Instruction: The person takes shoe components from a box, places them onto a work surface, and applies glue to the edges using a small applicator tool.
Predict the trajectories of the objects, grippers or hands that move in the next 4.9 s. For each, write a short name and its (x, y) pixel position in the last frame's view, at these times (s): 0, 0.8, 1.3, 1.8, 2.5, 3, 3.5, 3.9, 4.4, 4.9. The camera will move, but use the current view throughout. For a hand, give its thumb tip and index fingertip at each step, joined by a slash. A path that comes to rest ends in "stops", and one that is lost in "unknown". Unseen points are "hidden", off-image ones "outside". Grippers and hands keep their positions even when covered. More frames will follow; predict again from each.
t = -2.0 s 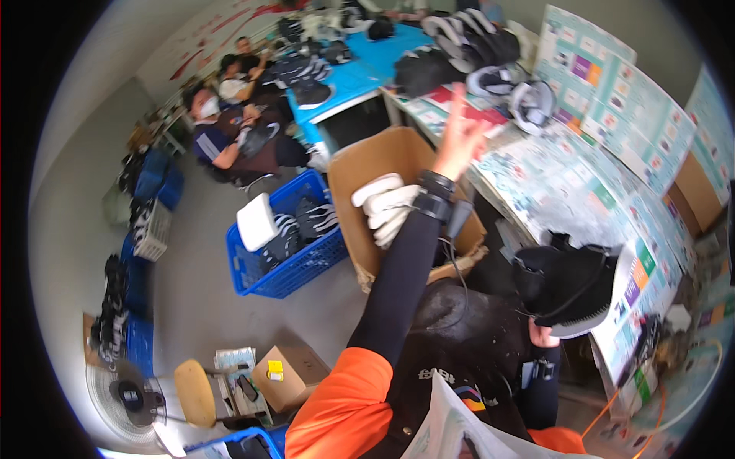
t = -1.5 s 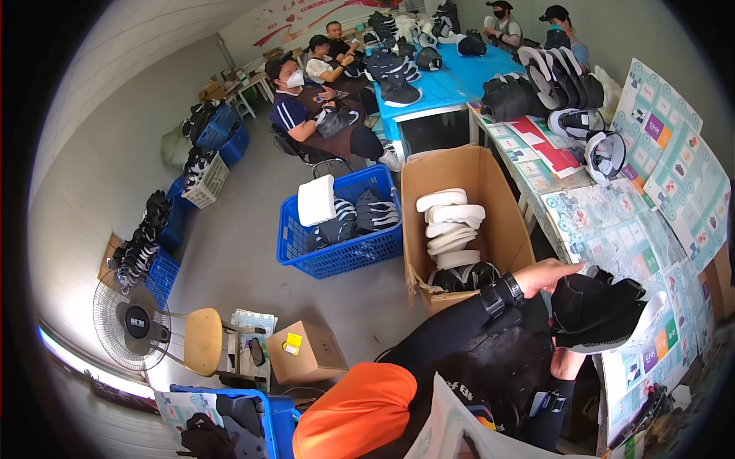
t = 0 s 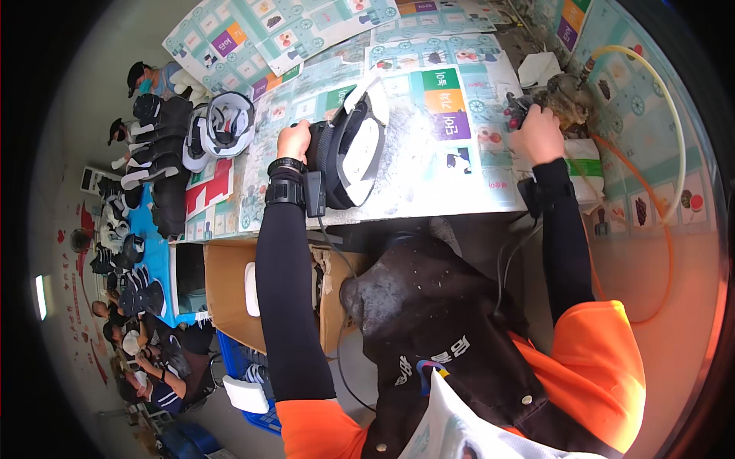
black shoe upper with white lining: (348, 147) (350, 145) (350, 143) (349, 147) (350, 150) (352, 152) (340, 155) (344, 123) stops
glue spray gun with red knobs: (519, 111) (417, 159) (419, 138) (397, 156) (385, 183) (408, 169) (409, 183) (406, 145) (401, 165) (410, 163)
left hand: (303, 123)/(303, 135) (308, 124)/(309, 135) (307, 125)/(310, 134) (305, 124)/(309, 133) (303, 127)/(308, 132) (304, 125)/(311, 131) (289, 127)/(298, 129) (291, 112)/(304, 111) (295, 115)/(302, 115) (301, 117)/(305, 118)
right hand: (516, 128)/(533, 119) (438, 167)/(430, 161) (433, 154)/(429, 150) (414, 162)/(416, 159) (409, 185)/(397, 180) (425, 185)/(422, 179) (428, 196)/(423, 189) (421, 160)/(417, 150) (422, 166)/(415, 163) (428, 168)/(425, 162)

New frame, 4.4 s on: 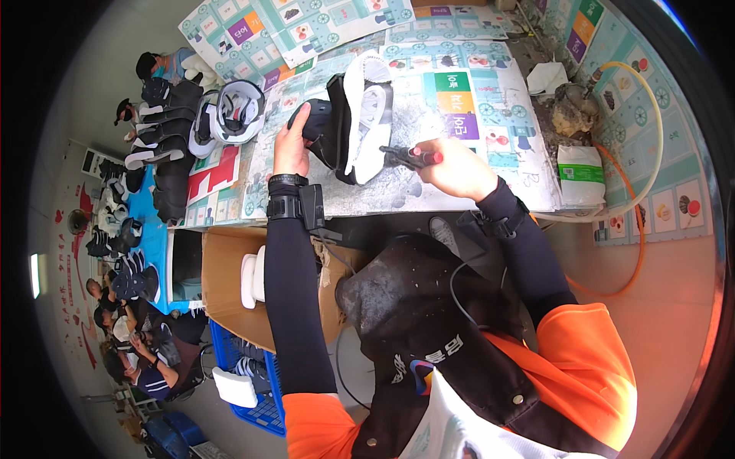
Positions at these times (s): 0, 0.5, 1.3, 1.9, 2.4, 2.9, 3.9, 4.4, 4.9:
black shoe upper with white lining: (354, 120) (356, 122) (344, 140) (338, 158) (351, 154) (351, 159) stops
glue spray gun with red knobs: (411, 157) (421, 155) (415, 162) (422, 164) (406, 148) (406, 150) (416, 141) (413, 146) (417, 140)
left hand: (305, 106)/(311, 107) (311, 108)/(314, 111) (300, 121)/(304, 122) (308, 110)/(314, 114) (319, 118)/(321, 128) (319, 121)/(318, 130) (318, 123)/(317, 134) stops
right hand: (429, 162)/(422, 159) (434, 164)/(432, 159) (434, 175)/(426, 164) (436, 180)/(429, 170) (418, 158)/(410, 143) (420, 161)/(412, 147) (426, 152)/(423, 144) (430, 153)/(424, 154) (430, 150)/(425, 148)

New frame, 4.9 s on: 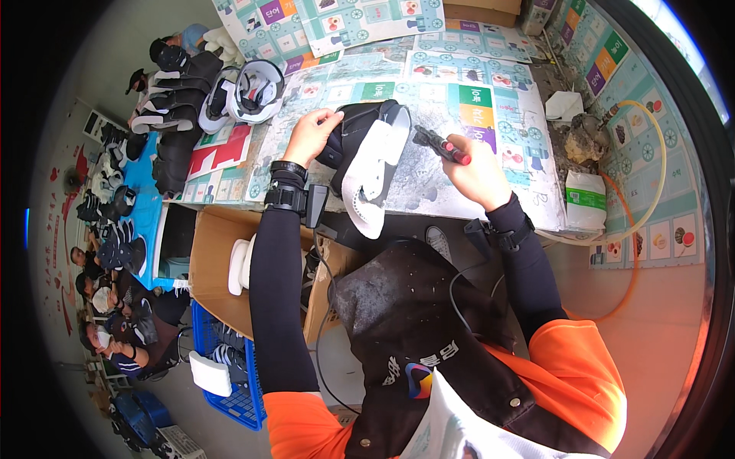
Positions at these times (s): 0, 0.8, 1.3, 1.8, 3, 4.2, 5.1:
black shoe upper with white lining: (367, 161) (367, 161) (361, 162) (377, 144) hidden (359, 165) (348, 175)
glue spray gun with red knobs: (441, 146) (438, 148) (423, 154) (432, 156) (440, 144) (440, 158) (438, 163)
right hand: (453, 157)/(447, 154) (451, 159)/(446, 159) (436, 167)/(433, 158) (447, 168)/(442, 166) (452, 163)/(441, 154) (455, 178)/(441, 166) (450, 183)/(436, 170)

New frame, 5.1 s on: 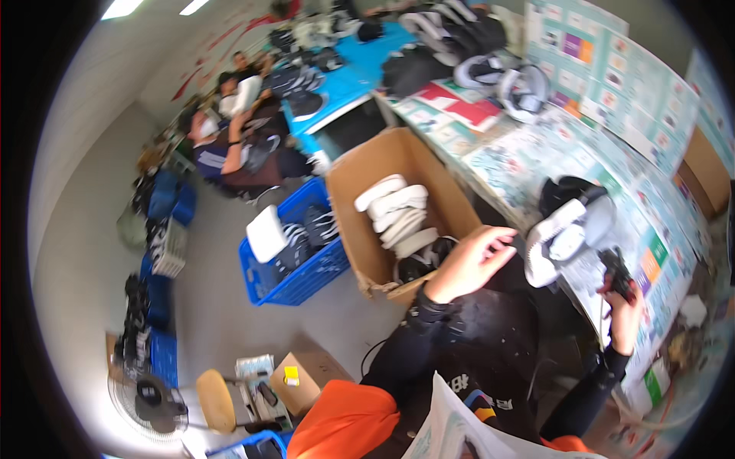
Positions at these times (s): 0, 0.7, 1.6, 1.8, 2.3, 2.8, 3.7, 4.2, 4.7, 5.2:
black shoe upper with white lining: (568, 226) (568, 226) (598, 226) (600, 228) (592, 231) (564, 228) (546, 222) (553, 224) (553, 224) (575, 226)
glue spray gun with red knobs: (617, 275) (613, 273) (621, 263) (626, 262) (625, 261) (601, 258) (596, 270) (607, 272) (597, 283) (630, 286)
left hand: (509, 252)/(513, 232) (473, 230)/(440, 180) (615, 232)/(626, 216) (616, 234)/(625, 220) (596, 234)/(595, 219) (553, 193)/(551, 182) (557, 192)/(550, 182) (563, 194)/(549, 182) (565, 196)/(551, 182) (596, 163)/(580, 176)
right hand: (611, 296)/(611, 279) (600, 289)/(605, 280) (619, 280)/(618, 274) (621, 278)/(621, 271) (619, 277)/(617, 271) (604, 275)/(600, 272) (599, 291)/(594, 287) (606, 292)/(602, 284) (598, 306)/(593, 299) (625, 312)/(622, 299)

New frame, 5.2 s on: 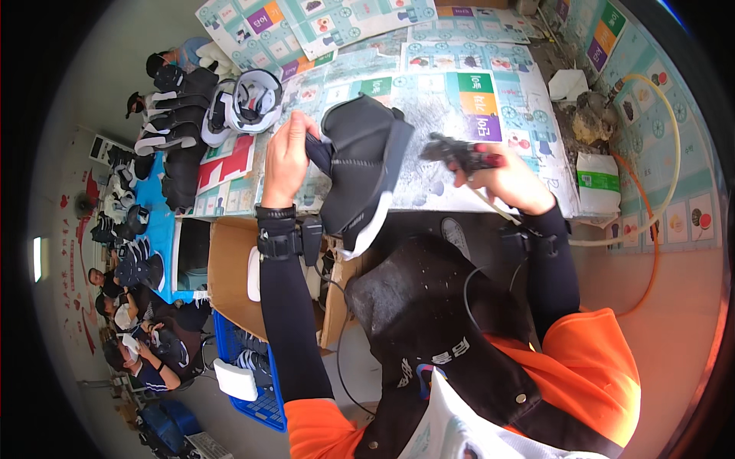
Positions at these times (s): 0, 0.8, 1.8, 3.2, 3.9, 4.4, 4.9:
black shoe upper with white lining: (362, 166) (328, 129) (343, 121) (343, 137) (342, 111) (341, 114) (332, 115)
glue spray gun with red knobs: (459, 155) (513, 126) (480, 135) (425, 150) (435, 144) (433, 145) (431, 150)
left hand: (307, 113)/(314, 135) (304, 101)/(304, 104) (410, 98)/(407, 96) (386, 119)/(381, 107) (377, 115)/(380, 99) (382, 113)/(380, 105) (373, 106)/(372, 97)
right hand: (479, 180)/(465, 173) (524, 145)/(509, 129) (507, 153)/(491, 139) (431, 167)/(430, 161) (451, 159)/(445, 149) (446, 155)/(443, 153) (446, 166)/(438, 159)

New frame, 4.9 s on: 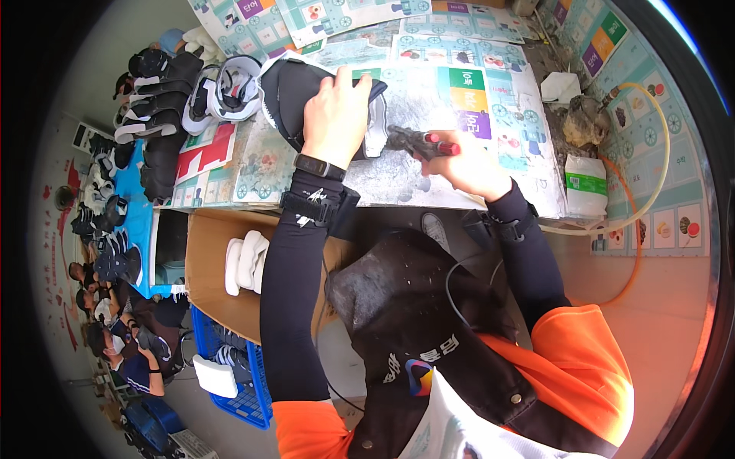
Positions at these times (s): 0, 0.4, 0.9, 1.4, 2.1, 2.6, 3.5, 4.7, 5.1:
black shoe upper with white lining: (318, 103) (331, 72) (346, 81) (333, 101) (323, 129) (322, 132) (349, 154) (356, 129) (355, 131)
glue spray gun with red knobs: (420, 143) (447, 129) (431, 133) (428, 134) (420, 150) (415, 162) (521, 150) (475, 161) (469, 170)
left hand: (361, 96)/(361, 87) (359, 99)/(363, 74) (389, 108)/(382, 96) (368, 130)/(359, 121) (354, 171)/(347, 161) (354, 169)/(345, 166) (278, 189)/(272, 169) (320, 104)/(320, 113) (317, 108)/(316, 115)
right hand: (434, 161)/(426, 153) (455, 154)/(451, 141) (445, 145)/(442, 144) (440, 151)/(435, 152) (436, 168)/(430, 166) (430, 177)/(428, 177) (436, 148)/(448, 118) (475, 178)/(467, 166) (462, 201)/(458, 192)

